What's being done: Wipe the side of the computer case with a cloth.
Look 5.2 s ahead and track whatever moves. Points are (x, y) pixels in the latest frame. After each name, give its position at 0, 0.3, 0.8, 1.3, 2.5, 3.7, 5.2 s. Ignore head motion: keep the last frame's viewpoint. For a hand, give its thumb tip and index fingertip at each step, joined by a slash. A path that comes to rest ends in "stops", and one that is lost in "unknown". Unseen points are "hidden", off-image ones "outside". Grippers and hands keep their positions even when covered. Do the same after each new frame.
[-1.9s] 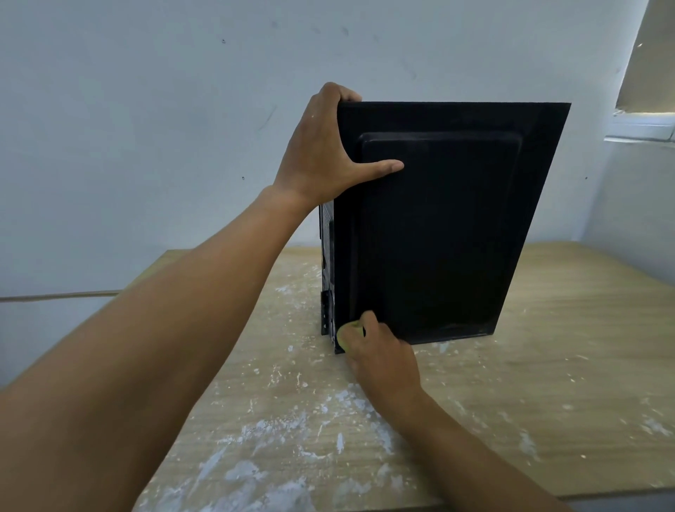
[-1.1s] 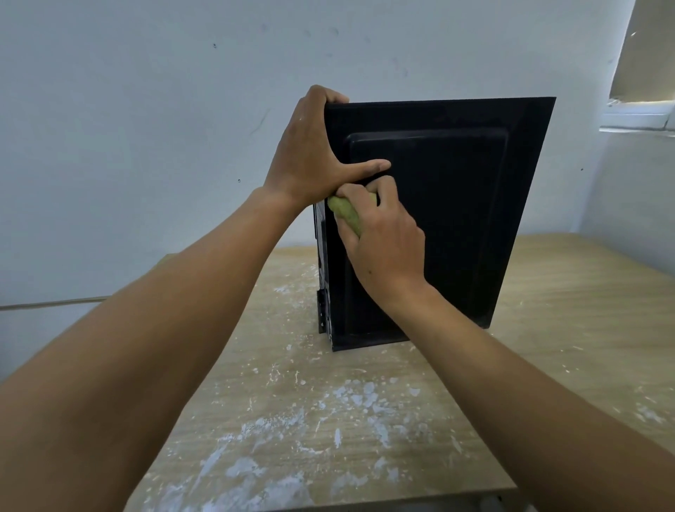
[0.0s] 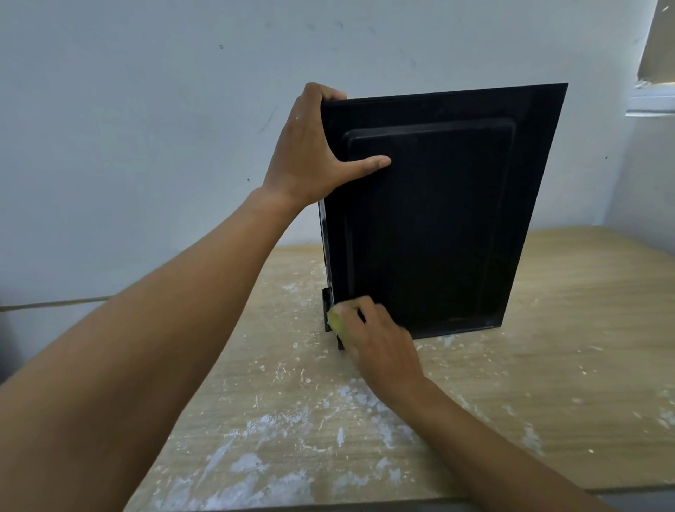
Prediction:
green cloth: (336, 320) (335, 322) (351, 341) (383, 342) (447, 337) (486, 324) (394, 340)
left hand: (388, 159)/(338, 104) (390, 158)/(338, 106) (387, 158)/(338, 106) (390, 158)/(338, 106) (390, 159)/(352, 104) (415, 162)/(374, 100) (413, 162)/(373, 99)
right hand: (352, 344)/(342, 316) (357, 362)/(340, 341) (373, 366)/(351, 346) (378, 333)/(389, 326) (434, 340)/(455, 322) (480, 324)/(498, 319) (385, 336)/(398, 322)

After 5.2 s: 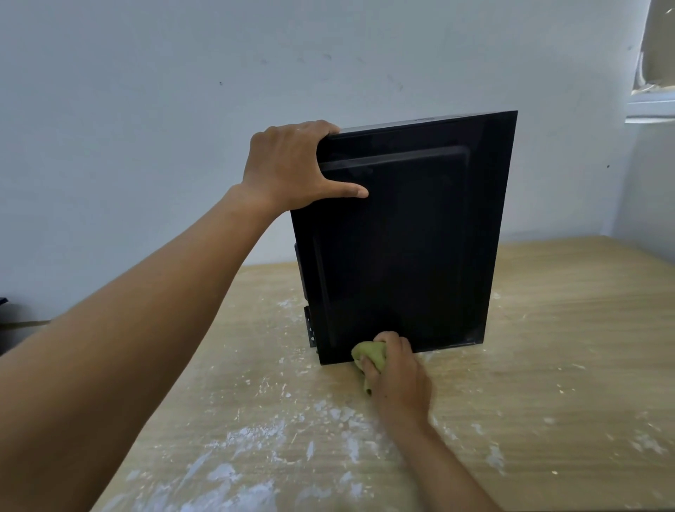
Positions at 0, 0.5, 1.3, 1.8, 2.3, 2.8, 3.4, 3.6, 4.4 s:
green cloth: (369, 357) (461, 338) (412, 350) (494, 337) (465, 341) (444, 348) (471, 331) (478, 288) (468, 339)
right hand: (361, 352)/(374, 339) (461, 334)/(480, 330) (403, 352)/(414, 337) (487, 339)/(501, 329) (458, 344)/(466, 334) (435, 352)/(441, 337) (460, 329)/(471, 320) (464, 284)/(477, 274) (464, 345)/(466, 327)

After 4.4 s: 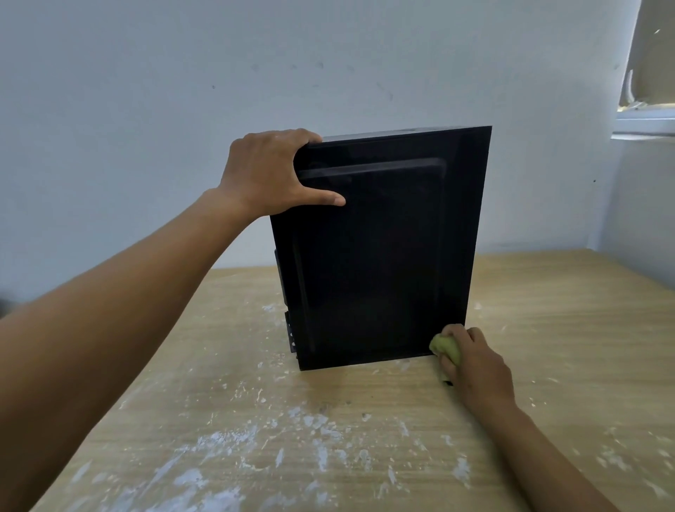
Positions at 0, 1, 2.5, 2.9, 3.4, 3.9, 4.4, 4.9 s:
black computer case: (378, 248) (374, 251) (372, 249) (375, 249) (373, 235) (368, 209) (351, 198) (351, 188)
green cloth: (445, 347) (380, 198) (311, 173) (416, 159) (421, 154) (396, 179) (317, 214) (264, 163)
left hand: (345, 197)/(319, 141) (345, 199)/(318, 139) (320, 178)/(321, 144) (345, 197)/(319, 138) (341, 194)/(319, 130) (306, 209)/(280, 133) (301, 212)/(289, 143) (289, 216)/(288, 150)
right hand: (441, 354)/(444, 335) (367, 198)/(380, 177) (304, 184)/(300, 156) (405, 167)/(412, 138) (408, 158)/(421, 132) (378, 185)/(401, 156) (308, 239)/(311, 199) (249, 167)/(267, 153)

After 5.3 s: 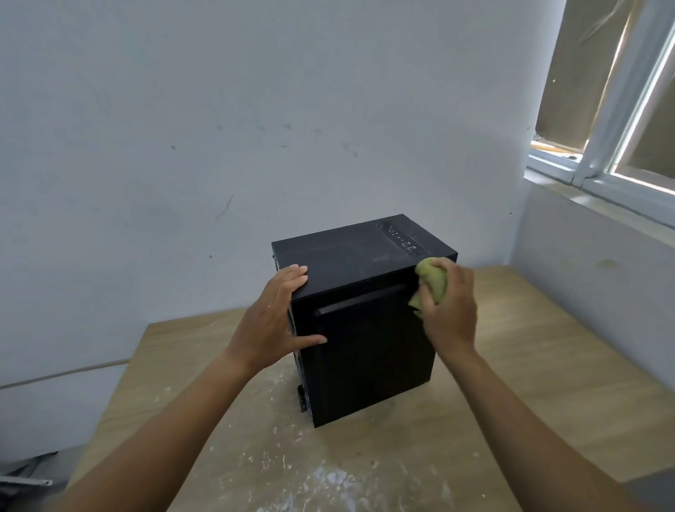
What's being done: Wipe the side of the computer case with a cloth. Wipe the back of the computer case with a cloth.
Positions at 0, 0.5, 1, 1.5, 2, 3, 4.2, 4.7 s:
black computer case: (365, 315) (373, 313) (372, 312) (370, 311) (365, 309) (361, 312) (298, 321) (276, 331)
green cloth: (430, 281) (446, 254) (384, 285) (479, 294) (439, 286) (418, 291) (359, 261) (355, 321)
left hand: (326, 338)/(307, 275) (328, 334)/(309, 273) (345, 314)/(322, 266) (316, 255)/(279, 241) (308, 232)/(281, 227) (313, 244)/(297, 252) (254, 281)/(235, 290) (255, 309)/(238, 279)
right hand: (421, 286)/(432, 265) (436, 255)/(447, 238) (371, 291)/(379, 264) (479, 267)/(470, 268) (422, 240)/(436, 254) (405, 247)/(433, 255) (332, 235)/(342, 227) (312, 293)/(331, 259)

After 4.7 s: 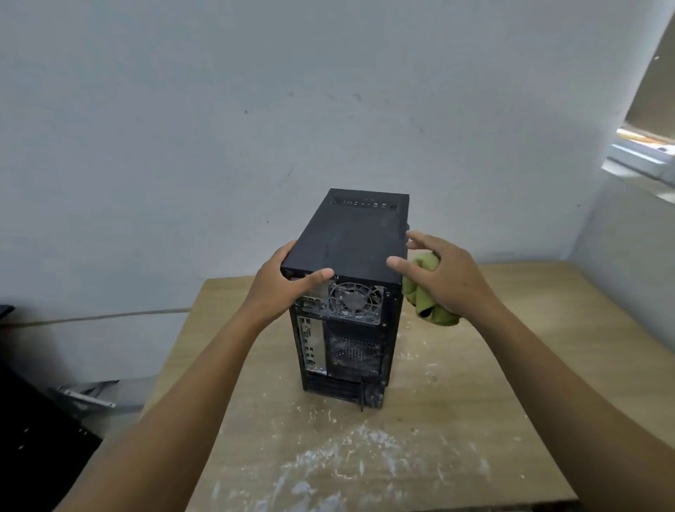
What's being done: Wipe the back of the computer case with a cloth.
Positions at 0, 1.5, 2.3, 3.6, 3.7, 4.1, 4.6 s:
black computer case: (348, 293) (438, 316) (520, 337) (509, 376) (505, 384) (500, 397) (503, 396)
green cloth: (426, 292) (529, 335) (636, 337) (576, 312) (576, 318) (571, 336) (580, 378)
left hand: (333, 270)/(311, 242) (447, 301)/(397, 262) (520, 328)/(460, 269) (531, 336)/(494, 283) (531, 337)/(493, 282) (538, 348)/(503, 282) (523, 346)/(495, 290)
right hand: (389, 261)/(405, 232) (482, 309)/(472, 269) (591, 301)/(600, 288) (564, 315)/(576, 289) (573, 317)/(585, 291) (560, 345)/(575, 327) (566, 377)/(578, 358)

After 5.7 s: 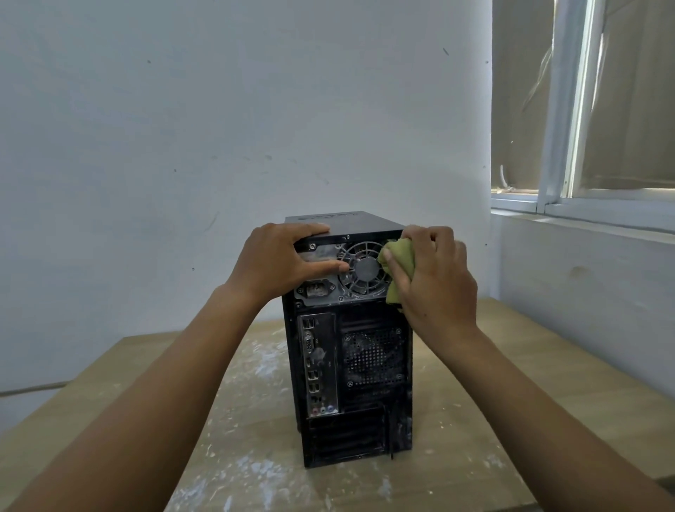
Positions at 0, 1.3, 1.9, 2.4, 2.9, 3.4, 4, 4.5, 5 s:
green cloth: (399, 264) (414, 270) (403, 308) (400, 253) (395, 310) (380, 264) (387, 274) (371, 314) (370, 266)
right hand: (386, 251)/(403, 238) (399, 264)/(410, 240) (387, 309)/(391, 286) (390, 247)/(395, 225) (380, 316)/(382, 288) (369, 260)/(373, 237) (373, 270)/(374, 250) (358, 322)/(361, 296) (357, 266)/(363, 242)

